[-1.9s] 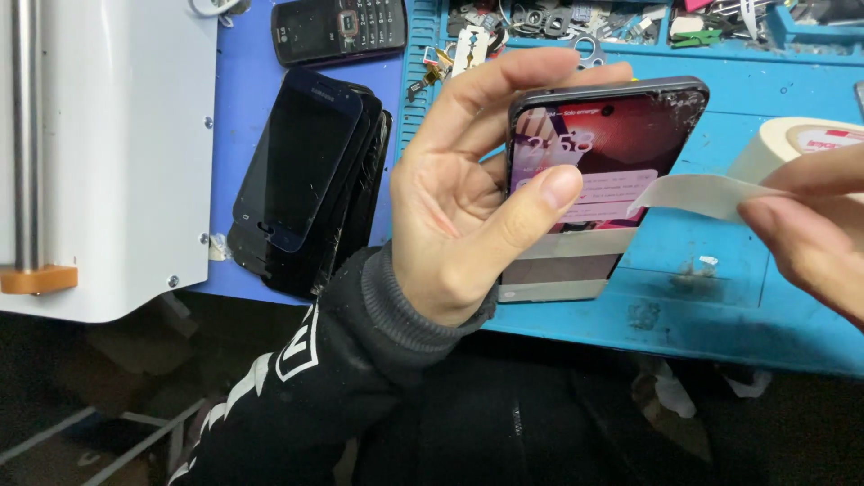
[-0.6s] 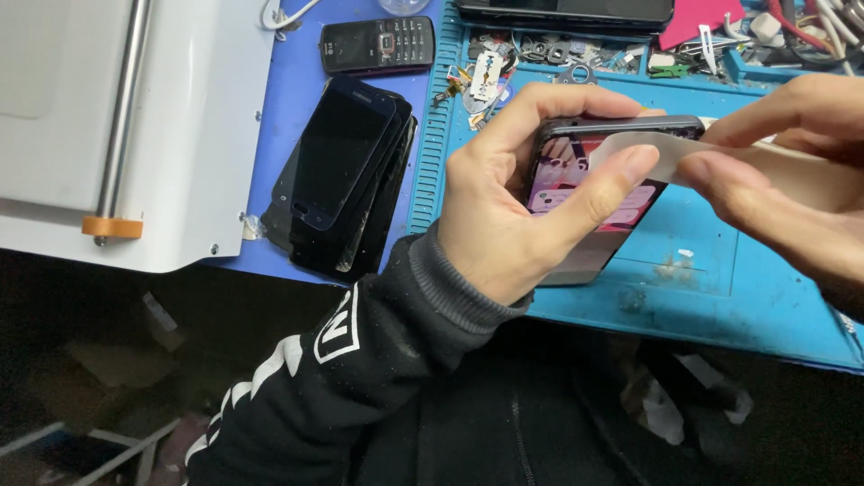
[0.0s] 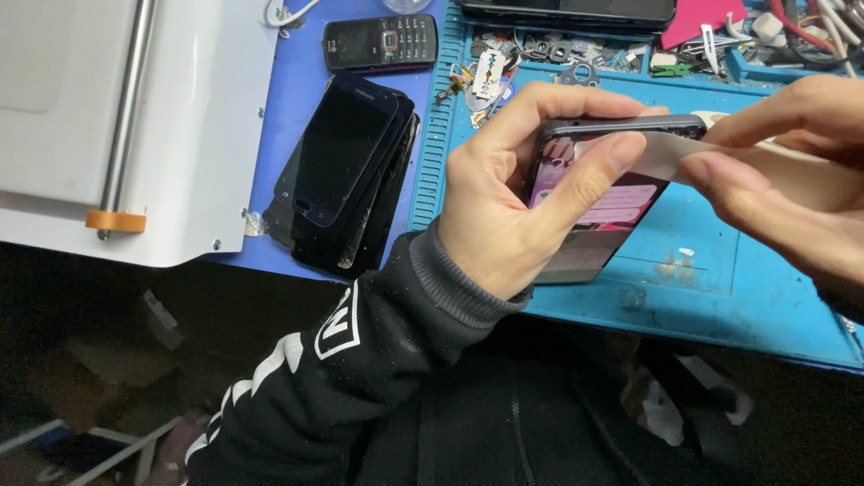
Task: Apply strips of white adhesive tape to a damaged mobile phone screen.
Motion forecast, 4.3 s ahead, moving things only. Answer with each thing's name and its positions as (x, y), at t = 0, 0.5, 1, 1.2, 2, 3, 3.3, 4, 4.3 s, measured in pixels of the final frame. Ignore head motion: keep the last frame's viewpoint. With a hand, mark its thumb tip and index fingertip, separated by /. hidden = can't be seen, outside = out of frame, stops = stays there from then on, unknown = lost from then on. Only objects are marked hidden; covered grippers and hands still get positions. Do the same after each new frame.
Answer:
cracked smartphone with tape strips: (603, 201) (604, 202) (603, 207) (603, 205) (610, 209) (628, 230) (633, 243) (683, 247) (667, 265)
roll of white masking tape: (783, 162) (786, 162) (785, 162) (781, 163) (770, 142) (754, 168) (773, 187) (791, 274) (783, 283)
left hand: (624, 159)/(618, 128) (621, 154)/(620, 130) (633, 171)/(620, 141) (643, 174)/(617, 138) (648, 175)/(624, 160) (703, 214)/(694, 186) (716, 242)/(701, 190) (732, 336)/(682, 116) (708, 349)/(672, 138)
right hand: (697, 175)/(708, 150) (700, 176)/(714, 148) (696, 176)/(709, 150) (694, 177)/(704, 151) (716, 161)/(705, 116) (727, 207)/(708, 161) (734, 234)/(711, 188) (729, 297)/(776, 234) (711, 329)/(752, 253)

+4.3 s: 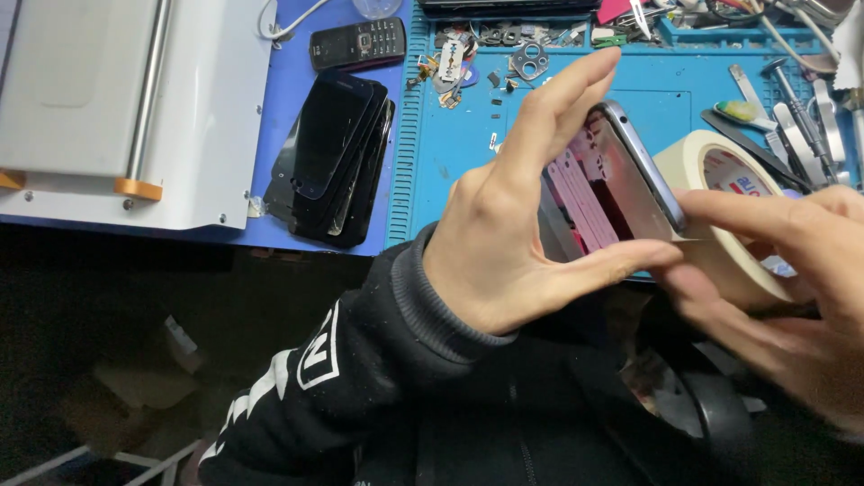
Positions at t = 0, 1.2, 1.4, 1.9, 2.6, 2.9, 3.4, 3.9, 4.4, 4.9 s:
cracked smartphone with tape strips: (605, 192) (574, 225) (573, 224) (546, 197) (533, 200) (529, 212) (534, 212) (546, 193) (548, 186) (544, 183)
roll of white masking tape: (729, 219) (748, 172) (728, 155) (674, 175) (704, 132) (697, 150) (724, 97) (700, 101) (707, 105) (699, 113)
left hand: (654, 267)/(588, 77) (602, 255)/(607, 206) (618, 257)/(630, 195) (561, 258)/(532, 91) (537, 248)/(569, 128) (519, 212)/(582, 128) (512, 202)/(599, 123) (509, 208)/(578, 125) (518, 197)/(589, 133) (540, 182)/(588, 140)
right hand: (676, 274)/(696, 193) (671, 247)/(664, 206) (657, 227)/(651, 196) (613, 243)/(594, 210) (643, 221)/(627, 175) (637, 233)/(619, 184) (636, 195)/(633, 147) (648, 169)/(623, 130) stops

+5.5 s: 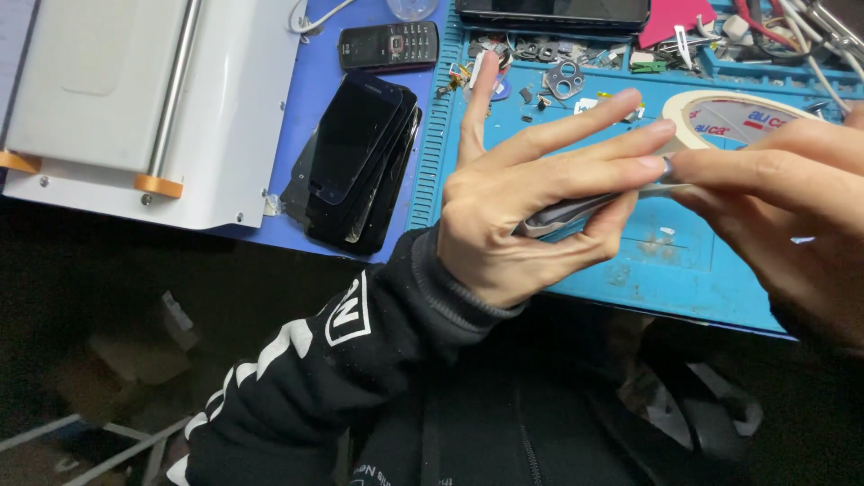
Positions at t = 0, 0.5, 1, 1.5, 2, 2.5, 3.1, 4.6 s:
cracked smartphone with tape strips: (583, 207) (581, 209) (578, 217) (580, 209) (594, 195) (595, 208) (599, 200) (615, 211)
roll of white masking tape: (749, 146) (750, 126) (744, 143) (719, 163) (736, 168) (738, 179) (745, 160) (764, 197)
left hand: (620, 193)/(649, 174) (611, 192)/(650, 171) (626, 202)/(651, 178) (623, 216)/(647, 195) (646, 216)/(646, 195) (654, 236)/(671, 203) (664, 228)/(680, 192) (632, 182)/(572, 66)
right hand: (677, 198)/(678, 158) (674, 202)/(674, 165) (676, 205)/(671, 166) (673, 205)/(675, 183) (689, 197)/(684, 180) (699, 219)/(703, 197) (701, 207)/(706, 202) (713, 232)/(718, 200)

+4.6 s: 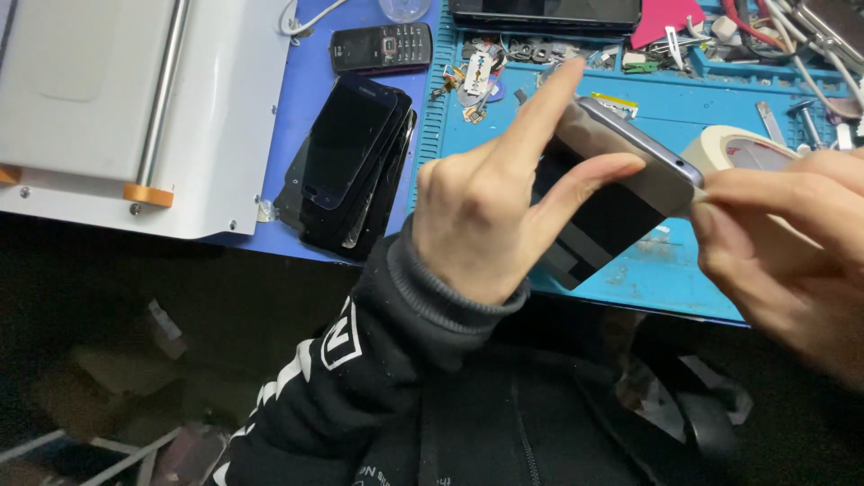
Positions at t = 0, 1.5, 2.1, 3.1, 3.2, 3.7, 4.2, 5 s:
cracked smartphone with tape strips: (610, 200) (568, 211) (551, 192) (546, 192) (546, 191) (562, 182) (559, 174) (570, 190)
roll of white masking tape: (756, 182) (740, 226) (746, 172) (671, 91) (665, 94) (678, 95) (690, 100) (702, 145)
left hand: (626, 170)/(564, 53) (615, 294)/(556, 93) (547, 267)/(573, 115) (517, 255)/(580, 127) (516, 245)/(582, 124) (548, 211)/(593, 123) (605, 172)/(618, 127) (638, 171)/(637, 159)
right hand: (706, 219)/(710, 186) (651, 283)/(655, 213) (660, 263)/(660, 231) (622, 153)/(622, 122) (620, 145)/(620, 122) (642, 130)/(637, 122) (641, 132)/(641, 120) (658, 155)/(660, 141)

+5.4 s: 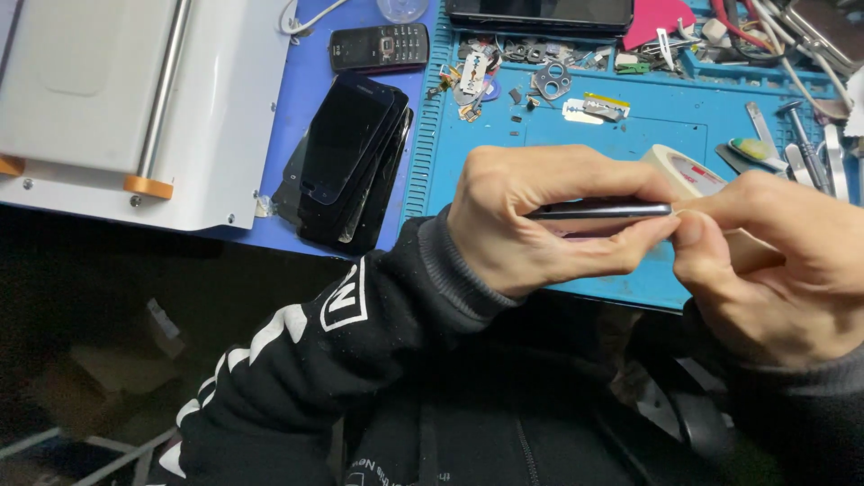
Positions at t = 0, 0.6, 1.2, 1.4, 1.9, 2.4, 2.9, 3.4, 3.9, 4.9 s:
cracked smartphone with tape strips: (597, 217) (563, 199) (545, 191) (538, 186) (562, 185) (581, 207) (585, 198) (590, 201) (590, 203) (605, 213)
roll of white masking tape: (709, 203) (717, 170) (741, 262) (728, 255) stops
left hand: (661, 231)/(676, 186) (624, 182)/(615, 157) (556, 130)/(569, 117) (554, 128)/(567, 108) (507, 100)/(597, 109) (633, 181)/(572, 103) (543, 152)/(577, 110) (614, 176)/(603, 147) (566, 167)/(604, 129) (575, 185)/(578, 108)
right hand: (676, 213)/(680, 217) (731, 149)/(719, 132) (659, 291)/(692, 234) (654, 260)/(721, 194) (616, 174)/(628, 104) (659, 165)/(653, 143) (671, 146)/(665, 125) (647, 164)/(662, 144) (641, 158)/(657, 141) (645, 168)/(654, 143)

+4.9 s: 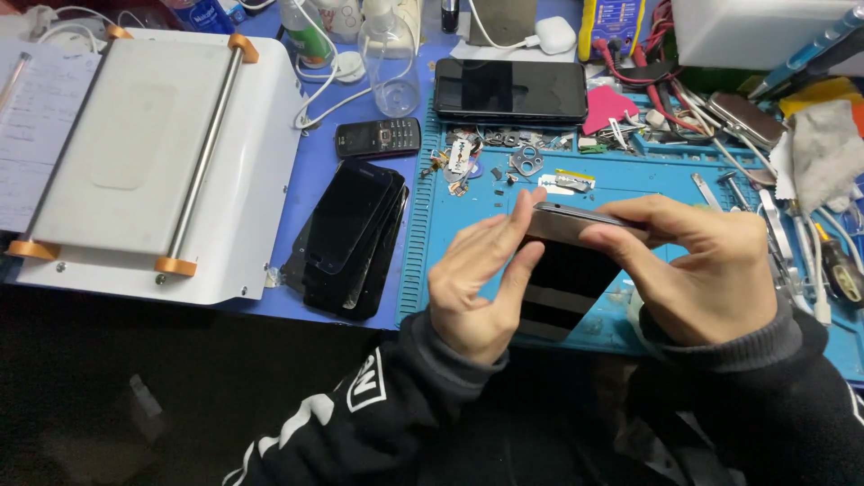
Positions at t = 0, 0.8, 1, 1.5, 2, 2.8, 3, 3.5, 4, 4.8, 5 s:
cracked smartphone with tape strips: (570, 270) (595, 227) (568, 253) (537, 262) (535, 250) (516, 242) (541, 264) (510, 242) (490, 235) (505, 242) (537, 264)
left hand: (539, 249)/(532, 191) (537, 290)/(514, 217) (534, 231)/(526, 199) (534, 230)/(515, 190) (551, 241)/(512, 198) (527, 227)/(496, 175) (558, 258)/(514, 214) (519, 225)/(490, 185) (499, 211)/(473, 181) (516, 223)/(488, 177) (543, 242)/(510, 204)
right hand: (596, 232)/(602, 211) (710, 237)/(684, 201) (637, 335)/(653, 293) (617, 327)/(609, 299) (608, 288)/(625, 319) (588, 291)/(596, 296) (605, 260)/(602, 303) (578, 289)/(585, 294) (569, 295)/(561, 280) (576, 294)/(582, 289) (596, 272)/(599, 306)

